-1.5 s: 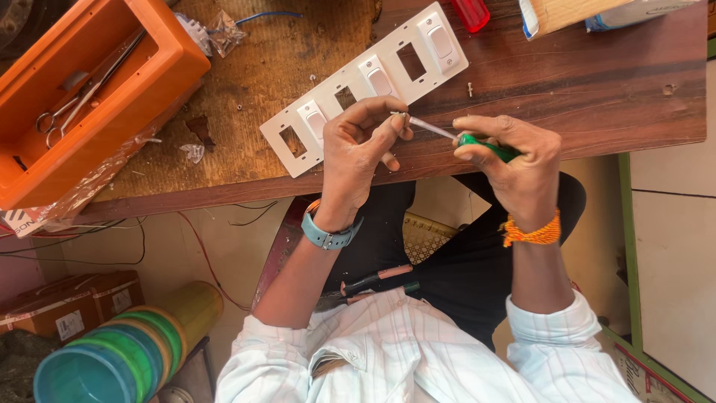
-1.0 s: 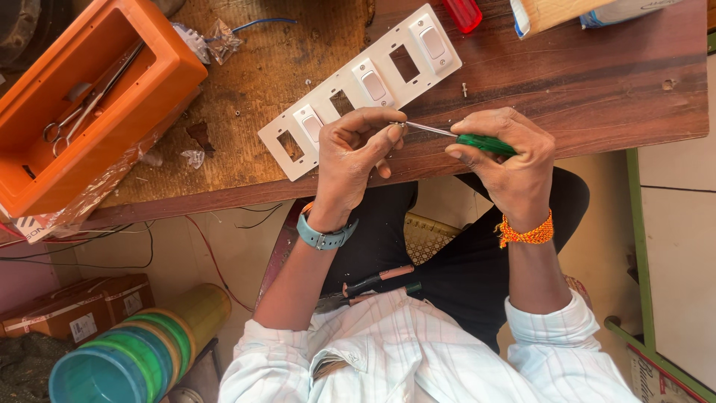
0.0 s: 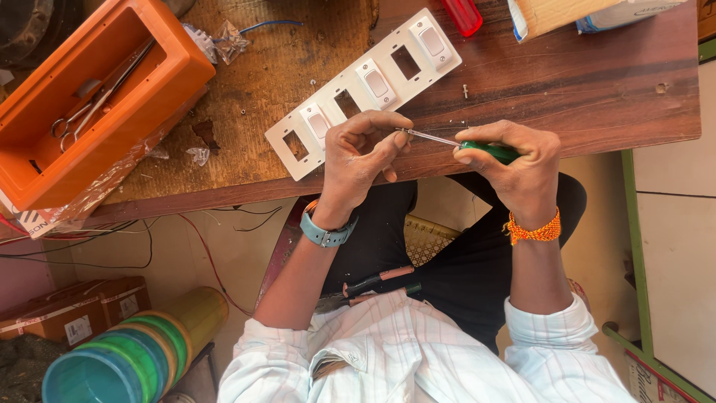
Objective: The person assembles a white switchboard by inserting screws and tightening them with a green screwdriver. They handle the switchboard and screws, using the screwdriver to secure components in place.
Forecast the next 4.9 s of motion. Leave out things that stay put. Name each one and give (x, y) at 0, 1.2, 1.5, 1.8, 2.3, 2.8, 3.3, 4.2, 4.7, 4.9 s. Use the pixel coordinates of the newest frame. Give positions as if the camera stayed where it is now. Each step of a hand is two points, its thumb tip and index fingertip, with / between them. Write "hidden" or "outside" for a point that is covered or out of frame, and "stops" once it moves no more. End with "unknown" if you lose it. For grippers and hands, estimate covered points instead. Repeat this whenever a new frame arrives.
green-handled screwdriver: (464, 146) (471, 141) (472, 147) (473, 147) (469, 149) (469, 148) (453, 151) (460, 137) (468, 129) (461, 131)
small metal screw: (403, 130) (408, 130) (409, 132) (408, 132) (407, 131) (407, 130) (394, 128) (394, 124) (397, 122) (392, 119)
left hand: (403, 137)/(408, 121) (405, 133)/(409, 122) (404, 135)/(409, 124) (403, 135)/(408, 123) (403, 134)/(408, 123) (403, 135)/(406, 124) (387, 133)/(393, 121) (388, 131)/(392, 118) (391, 129)/(395, 116) (384, 129)/(389, 115)
right hand: (454, 150)/(464, 132) (459, 152)/(469, 139) (468, 163)/(480, 141) (457, 158)/(484, 135) (459, 167)/(473, 131) (461, 141)/(473, 140) (446, 178)/(460, 118) (462, 134)/(465, 136) (475, 126)/(492, 131) (462, 131)/(478, 127)

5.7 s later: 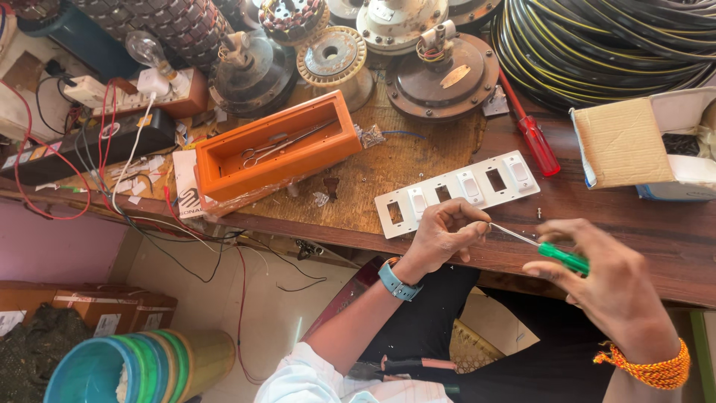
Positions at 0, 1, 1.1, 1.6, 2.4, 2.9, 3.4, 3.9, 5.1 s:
green-handled screwdriver: (543, 247) (543, 250) (542, 249) (550, 247) (582, 250) (535, 228) (542, 228) (544, 232) (539, 237)
small metal screw: (489, 223) (487, 223) (489, 225) (492, 225) (499, 225) (503, 223) (511, 224) stops
left hand: (482, 225)/(486, 219) (483, 226)/(484, 220) (484, 226)/(485, 221) (486, 227)/(489, 222) (491, 228)/(497, 221) (499, 226)/(504, 217) (504, 228)/(511, 220) (508, 225)/(512, 218) (502, 225)/(504, 220)
right hand: (532, 269)/(545, 236) (544, 242)/(549, 245) (542, 257)/(553, 254) (540, 255)/(562, 241) (548, 237)/(547, 226) (507, 220)/(513, 218) (520, 220)/(507, 233) (518, 228)/(515, 226) (516, 228)/(509, 236)

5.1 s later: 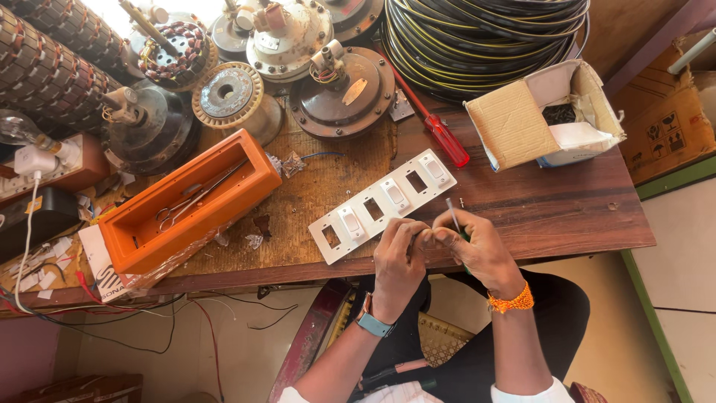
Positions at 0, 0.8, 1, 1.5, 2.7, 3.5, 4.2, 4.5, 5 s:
white switchboard plate: (383, 205) (383, 205) (383, 205) (383, 205) (386, 198) (388, 202) (379, 196) (372, 194) (375, 191)
green-handled screwdriver: (461, 232) (445, 228) (453, 229) (476, 241) (477, 233) (475, 233) (418, 228) (386, 229) (381, 234)
small metal screw: (431, 231) hidden hidden hidden (449, 217) (448, 219) (382, 228) (354, 225) (348, 229)
left hand: (424, 231)/(424, 227) (423, 230)/(421, 223) (426, 230)/(424, 225) (425, 224)/(423, 222) (355, 227)/(340, 199) (366, 235)/(350, 205) (356, 230)/(347, 207) (353, 236)/(342, 214) (348, 237)/(342, 214)
right hand: (438, 230)/(436, 236) (430, 222)/(425, 239) (436, 228)/(430, 239) (456, 216)/(459, 213) (453, 218)/(457, 213) (450, 221)/(456, 216) (387, 226)/(391, 220) (355, 228)/(359, 222) (354, 229)/(354, 225)

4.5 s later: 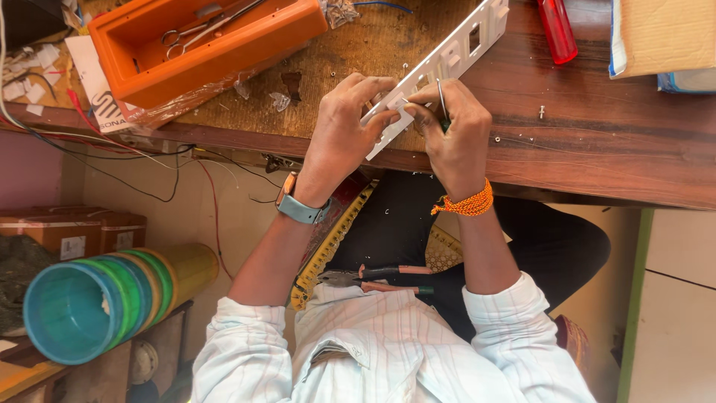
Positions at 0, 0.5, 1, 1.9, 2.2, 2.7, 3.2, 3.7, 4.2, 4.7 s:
white switchboard plate: (433, 69) (435, 65) (431, 76) (508, 73) (477, 81) (382, 84) (404, 92) (392, 94) (420, 93) (423, 92)
green-handled screwdriver: (445, 118) (437, 123) (440, 111) (507, 158) (483, 173) (552, 138) (500, 145) (520, 131) (496, 156) (508, 135)
tiny metal nut: (498, 139) (498, 139) (498, 139) (498, 139) (498, 139) (498, 139) (495, 132) (493, 126) (473, 132) (452, 138)
left hand: (399, 116)/(394, 82) (392, 116)/(393, 83) (406, 109)/(389, 98) (434, 119)/(440, 102) (414, 120)/(426, 119) (394, 128)/(422, 123) (410, 127)/(438, 137) (414, 135)/(429, 144) (428, 139)/(449, 145) (434, 138)/(458, 145)
right hand: (406, 106)/(415, 99) (403, 107)/(406, 101) (401, 100)/(405, 95) (464, 137)/(474, 126) (447, 154)/(460, 139) (520, 131)/(525, 117) (513, 137)/(505, 128) (488, 129)/(500, 121) (453, 133)/(455, 125) (460, 134)/(463, 124)

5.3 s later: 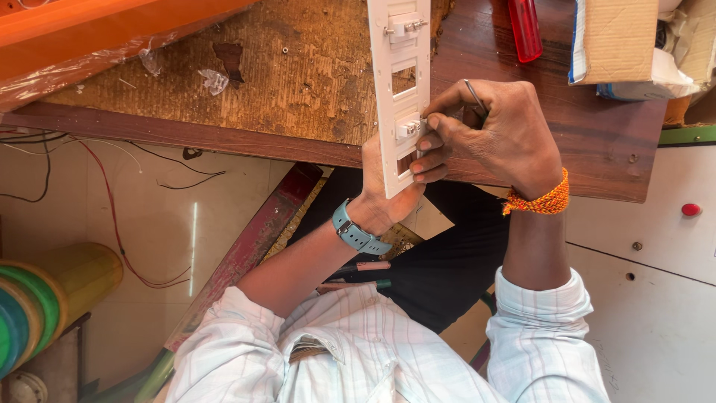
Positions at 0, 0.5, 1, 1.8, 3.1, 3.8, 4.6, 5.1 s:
white switchboard plate: (401, 65) (398, 58) (399, 55) (406, 55) (401, 54) (421, 48) (449, 77) (450, 99)
green-handled screwdriver: (480, 105) (481, 120) (451, 123) (458, 129) (468, 137) (485, 134) (523, 91) (581, 94)
left hand: (400, 116)/(428, 131) (398, 107)/(427, 121) (402, 110)/(425, 121) (405, 112)/(424, 126) (406, 110)/(422, 127) (412, 103)/(425, 103) (386, 100)/(386, 73) (393, 125)/(397, 87)
right hand: (433, 118)/(435, 106) (432, 111)/(430, 102) (445, 111)/(428, 97) (434, 113)/(433, 103) (469, 108)/(444, 105) (481, 106)/(461, 104) (550, 95)/(573, 69) (569, 116)/(581, 108)

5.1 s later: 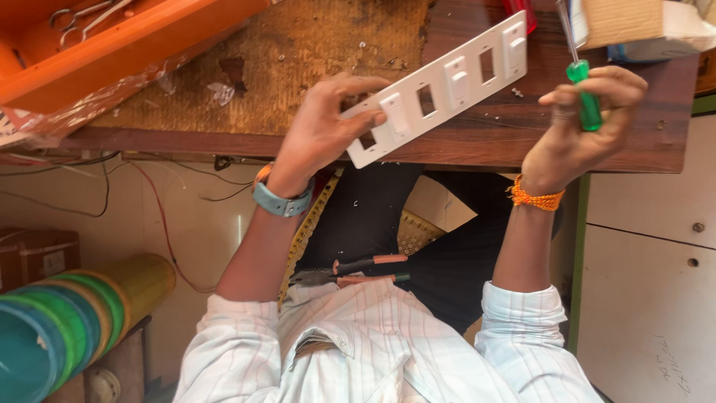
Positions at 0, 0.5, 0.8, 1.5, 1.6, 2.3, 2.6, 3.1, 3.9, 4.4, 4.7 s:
white switchboard plate: (441, 90) (421, 74) (421, 75) (416, 83) (415, 84) (410, 86) (413, 86) (407, 84) (418, 65) (426, 53) (415, 46)
green-handled screwdriver: (577, 67) (547, 85) (455, 83) (440, 89) (439, 92) (400, 104) (391, 101) (398, 101) (553, 108) (588, 109) (613, 110)
small metal screw with nut: (518, 92) (518, 92) (518, 92) (518, 92) (518, 92) (518, 92) (518, 92) (518, 92) (518, 92) (598, 84) hidden
left hand: (387, 121)/(387, 84) (360, 88)/(367, 69) (367, 90)/(365, 68) (359, 101)/(371, 82) (358, 101)/(370, 82) (357, 100)/(365, 83) (358, 99)/(367, 80) (354, 94)/(367, 76) (347, 86)/(326, 29) (364, 92)/(312, 33) (351, 104)/(322, 53)
right hand: (564, 93)/(582, 83) (587, 99)/(628, 63) (453, 84)/(537, 48) (441, 92)/(498, 57) (438, 96)/(490, 63) (382, 119)/(404, 86) (379, 121)/(393, 88) (380, 106)/(396, 69) (527, 90)/(527, 80) (538, 94)/(526, 81) (575, 76)/(579, 79)

